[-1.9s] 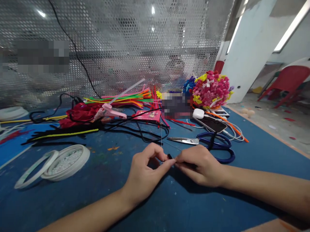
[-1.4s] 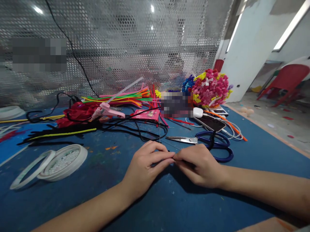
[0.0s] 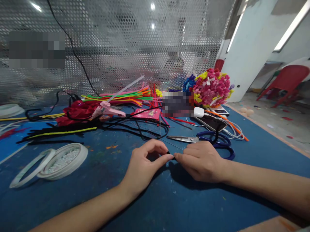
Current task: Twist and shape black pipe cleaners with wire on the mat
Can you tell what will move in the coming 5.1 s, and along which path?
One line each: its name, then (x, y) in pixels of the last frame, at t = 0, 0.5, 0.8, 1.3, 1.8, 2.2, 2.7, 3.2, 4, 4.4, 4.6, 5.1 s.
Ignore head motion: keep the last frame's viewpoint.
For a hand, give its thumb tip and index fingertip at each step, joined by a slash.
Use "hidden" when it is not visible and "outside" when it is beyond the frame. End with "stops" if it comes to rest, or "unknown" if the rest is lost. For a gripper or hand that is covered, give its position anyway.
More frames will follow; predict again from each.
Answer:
blue-handled scissors: (200, 139) (200, 139) (200, 139) (200, 139) (200, 139) (200, 139) (200, 139) (200, 139) (200, 139) (202, 141) (219, 150) (220, 178)
black pipe cleaner: (215, 142) (216, 141) (216, 141) (214, 142) (211, 144) (217, 138) (218, 136) (216, 136) (177, 122) (187, 134) (187, 137) (175, 124)
left hand: (172, 155)/(168, 152) (168, 158)/(171, 161) (171, 162)/(171, 160) (174, 162)/(169, 166) (164, 170)/(171, 167) (170, 156)/(167, 164) (169, 158)/(170, 163) (167, 158)/(171, 157) (157, 138)/(156, 141) (158, 141)/(156, 142) (158, 143)/(156, 148) (157, 141)/(155, 147)
right hand: (180, 160)/(180, 163) (182, 155)/(182, 160) (183, 156)/(182, 162) (182, 163)/(178, 164) (180, 164)/(178, 168) (185, 160)/(178, 159) (184, 157)/(177, 156) (185, 158)/(177, 156) (213, 142)/(207, 141) (221, 149)/(211, 142) (215, 156)/(229, 160) (206, 157)/(233, 204)

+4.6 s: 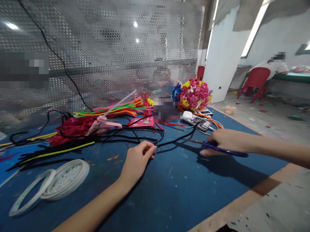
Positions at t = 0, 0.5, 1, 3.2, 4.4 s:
blue-handled scissors: (207, 145) (207, 165) (194, 165) (176, 139) hidden
black pipe cleaner: (181, 138) (169, 129) (167, 129) (195, 157) (75, 165)
left hand: (156, 146)/(156, 152) (156, 145)/(155, 151) (155, 145)/(154, 152) (131, 230)/outside (131, 165)/(134, 163)
right hand: (205, 150)/(216, 152) (196, 151)/(219, 183) (183, 156)/(204, 179) (184, 139)/(179, 134) (93, 159)/(82, 162)

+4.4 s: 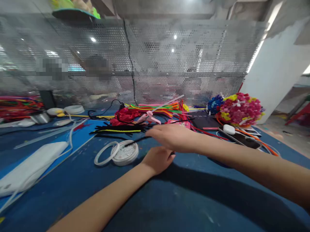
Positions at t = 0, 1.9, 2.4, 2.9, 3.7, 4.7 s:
long black pipe cleaner: hidden hidden hidden hidden (202, 105) (219, 135)
left hand: (173, 155)/(173, 154) (204, 178)/(206, 185) unknown

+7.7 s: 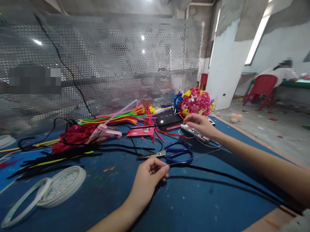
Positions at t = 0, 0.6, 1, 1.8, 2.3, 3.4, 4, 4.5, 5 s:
long black pipe cleaner: (228, 176) (212, 182) (191, 149) (214, 181) (231, 154) (212, 156) (229, 206) (235, 195) (233, 195)
long thin silver wire: (216, 143) hidden hidden (248, 180) (212, 144) (206, 152) (250, 202) (236, 185) (222, 183)
left hand: (170, 166)/(166, 169) (163, 162)/(161, 161) (148, 152)/(146, 151) (160, 162)/(162, 162) (162, 170)/(164, 170) (161, 183)/(169, 180) (163, 180)/(163, 186) (164, 173)/(165, 175) (166, 177)/(164, 178)
right hand: (186, 124)/(184, 123) (162, 168)/(158, 164) (179, 136)/(175, 133) (164, 169)/(159, 166) (163, 165)/(170, 167) (165, 171)/(170, 174) (169, 184)/(169, 187) (172, 180)/(172, 184) (171, 181)/(171, 185)

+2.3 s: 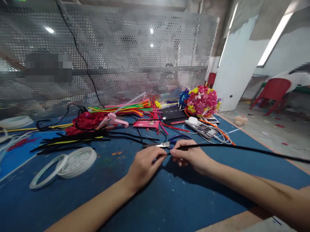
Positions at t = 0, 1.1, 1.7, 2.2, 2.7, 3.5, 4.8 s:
long black pipe cleaner: (232, 146) (215, 146) (225, 190) (232, 179) (231, 179) (238, 160) (223, 143)
long thin silver wire: (216, 137) (209, 143) (245, 187) (235, 171) (222, 169) (231, 150) (208, 140)
left hand: (166, 156)/(167, 157) (165, 166)/(172, 164) (167, 165)/(166, 170) (169, 157)/(169, 160) (171, 160)/(168, 162) (169, 160)/(167, 160) (160, 164)/(168, 162)
right hand: (168, 151)/(173, 155) (170, 156)/(174, 160) (173, 168)/(172, 170) (176, 164)/(175, 167) (175, 165)/(175, 168) (173, 153)/(177, 159) (173, 153)/(177, 158)

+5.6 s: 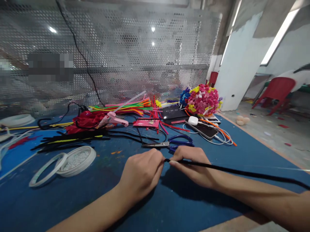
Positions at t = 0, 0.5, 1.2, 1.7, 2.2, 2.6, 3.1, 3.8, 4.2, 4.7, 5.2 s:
long black pipe cleaner: (235, 171) (235, 206) (240, 172) (231, 148) (206, 141) (202, 136) (221, 137) (210, 149) (205, 148) (215, 146) (232, 137)
long thin silver wire: (257, 166) (235, 204) (253, 163) (216, 142) (202, 141) (198, 135) (200, 135) (203, 147) (215, 144) (208, 141) (213, 135)
left hand: (161, 162)/(162, 166) (166, 171)/(163, 175) (168, 162)/(165, 164) (163, 157)/(163, 159) (162, 157)/(162, 160) (159, 150)/(158, 153) (163, 152)/(162, 159) (166, 159)/(167, 160) (165, 157)/(164, 158) (163, 155)/(164, 158) (170, 157)/(167, 165)
right hand: (171, 163)/(173, 167) (173, 178)/(180, 180) (175, 165)/(177, 169) (171, 152)/(177, 158) (170, 151)/(174, 157) (172, 147)/(172, 147) (173, 148)/(171, 145) (170, 160)/(173, 158) (172, 157)/(174, 155) (172, 153)/(174, 151) (172, 156)/(172, 152)

